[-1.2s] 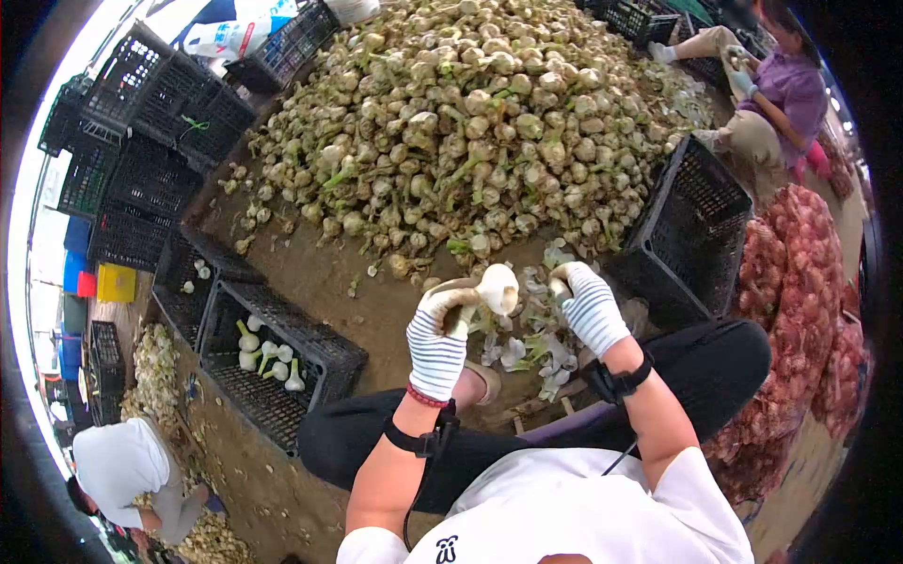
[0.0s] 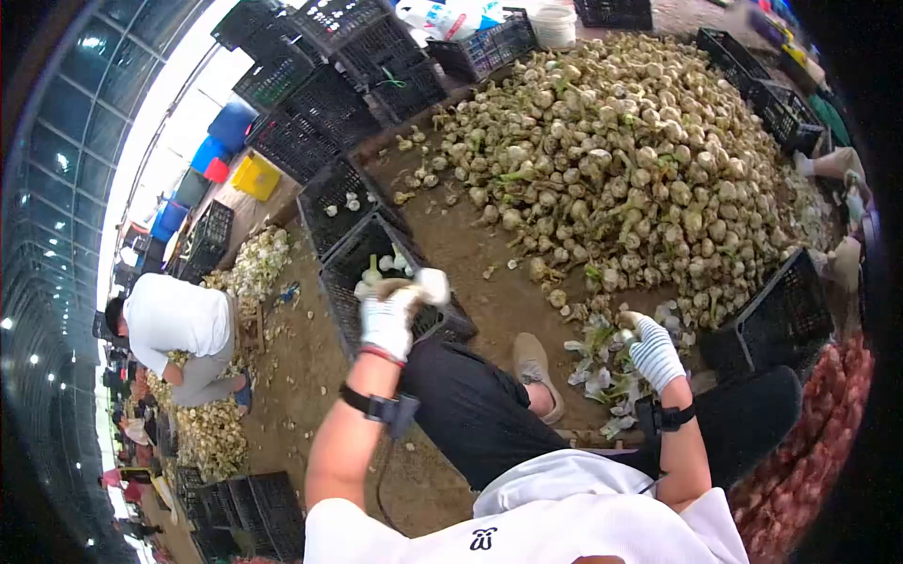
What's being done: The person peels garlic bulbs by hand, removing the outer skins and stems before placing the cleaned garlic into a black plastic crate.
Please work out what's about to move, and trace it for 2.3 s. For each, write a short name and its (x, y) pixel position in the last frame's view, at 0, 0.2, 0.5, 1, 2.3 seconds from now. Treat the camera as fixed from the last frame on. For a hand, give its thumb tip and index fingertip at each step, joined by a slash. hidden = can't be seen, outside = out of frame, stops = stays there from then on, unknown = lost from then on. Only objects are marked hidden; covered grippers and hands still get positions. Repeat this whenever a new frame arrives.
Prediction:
unpeeled garlic bulb with stem: hidden hidden hidden (593, 308) (631, 286)
left hand: (417, 294)/(411, 286) (380, 254)/(373, 242) (547, 250)/(545, 241) (573, 256)/(574, 251) (635, 305)/(620, 271)
right hand: (627, 333)/(624, 314) (619, 336)/(621, 324) (627, 373)/(630, 365) (591, 304)/(600, 309) (649, 294)/(644, 279)

